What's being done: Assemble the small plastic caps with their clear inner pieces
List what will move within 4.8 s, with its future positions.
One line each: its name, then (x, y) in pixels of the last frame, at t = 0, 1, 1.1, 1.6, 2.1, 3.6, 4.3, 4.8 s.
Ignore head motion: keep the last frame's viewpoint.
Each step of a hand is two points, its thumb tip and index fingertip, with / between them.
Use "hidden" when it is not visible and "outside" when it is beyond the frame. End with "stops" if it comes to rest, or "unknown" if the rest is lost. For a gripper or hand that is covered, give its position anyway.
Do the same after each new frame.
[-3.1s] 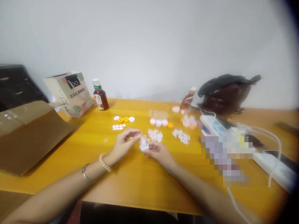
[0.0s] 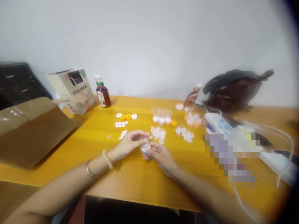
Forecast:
left hand: (146, 141)/(148, 136) (144, 138)/(149, 131) (144, 138)/(148, 130) (143, 137)/(147, 132) (143, 139)/(145, 126) (143, 138)/(148, 133) (147, 141)/(149, 141) (146, 150)/(153, 144)

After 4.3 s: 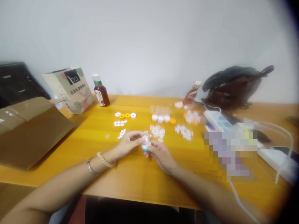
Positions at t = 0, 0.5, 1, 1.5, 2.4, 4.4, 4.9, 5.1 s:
teal-based cap with white gears: (146, 146) (145, 145) (146, 141) (150, 141) (146, 140) (201, 125) stops
left hand: (145, 140)/(148, 139) (145, 148)/(152, 143) (148, 146)/(150, 142) (151, 144)/(153, 140) (149, 144)/(151, 144) (148, 175)/(154, 149) (127, 152)/(130, 152) (115, 120)/(116, 121)
right hand: (147, 146)/(145, 148) (148, 146)/(143, 150) (149, 145)/(145, 148) (155, 138)/(148, 141) (151, 143)/(145, 147) (156, 143)/(150, 137) (147, 162)/(139, 149) (147, 162)/(139, 149)

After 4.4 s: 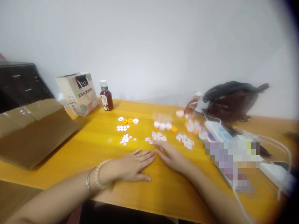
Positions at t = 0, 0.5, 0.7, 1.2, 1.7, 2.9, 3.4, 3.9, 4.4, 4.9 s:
white round cap with center hole: (121, 119) (121, 119) (121, 119) (121, 119) (121, 119) (118, 121) (143, 148) (144, 154) stops
medium white gear: (118, 129) (118, 129) (118, 129) (119, 129) (144, 153) (144, 156) (144, 156) hidden hidden hidden
left hand: (150, 182)/(156, 156) (130, 157)/(133, 157) (119, 125)/(120, 125) (118, 125)/(119, 126) (145, 157)/(145, 157) (118, 123)/(116, 123) (141, 151)/(147, 139) (144, 159)/(152, 148) (126, 137)/(127, 136) (110, 140)/(110, 140)
right hand: (159, 150)/(153, 144) (149, 169)/(142, 155) (149, 169)/(141, 155) (149, 169)/(142, 155) (150, 164)/(145, 151) stops

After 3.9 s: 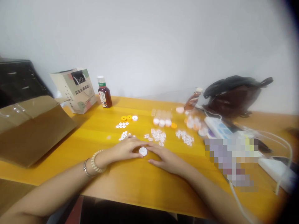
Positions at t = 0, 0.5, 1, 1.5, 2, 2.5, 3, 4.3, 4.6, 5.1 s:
left hand: (143, 155)/(151, 145) (125, 134)/(126, 133) (109, 137)/(108, 137) (109, 136)/(109, 137) (111, 136)/(111, 136) (138, 147)/(136, 147) (142, 149)/(141, 149) (142, 150)/(143, 149) (140, 150)/(142, 149) (142, 153)/(145, 151)

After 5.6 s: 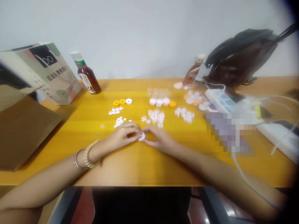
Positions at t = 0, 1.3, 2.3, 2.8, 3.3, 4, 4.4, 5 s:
tiny white gear: hidden hidden hidden hidden hidden hidden (122, 127) (133, 130)
left hand: (140, 137)/(143, 135) (135, 144)/(143, 134) (134, 146)/(143, 137) (134, 144)/(142, 137) (127, 131)/(132, 128) (120, 128)/(123, 130) (120, 127)/(123, 130) (131, 132)/(134, 130)
right hand: (143, 140)/(141, 133) (145, 138)/(141, 135) (144, 138)/(142, 139) (144, 139)/(142, 140) (144, 138)/(142, 138) (143, 138)/(143, 133) stops

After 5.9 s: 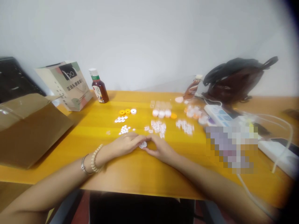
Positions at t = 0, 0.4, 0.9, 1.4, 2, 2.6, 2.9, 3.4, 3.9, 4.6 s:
tiny white gear: (134, 129) (134, 129) (134, 129) (134, 129) (134, 132) (134, 135) (134, 137) (135, 137) (138, 141) (142, 142)
left hand: (140, 144)/(146, 139) (140, 146)/(146, 143) (136, 146)/(142, 143) (136, 145)/(142, 141) (134, 132)/(134, 133) (133, 132)/(131, 134) (134, 134)/(133, 135) (134, 138)/(135, 139) (139, 143)/(140, 141) (141, 145)/(144, 144)

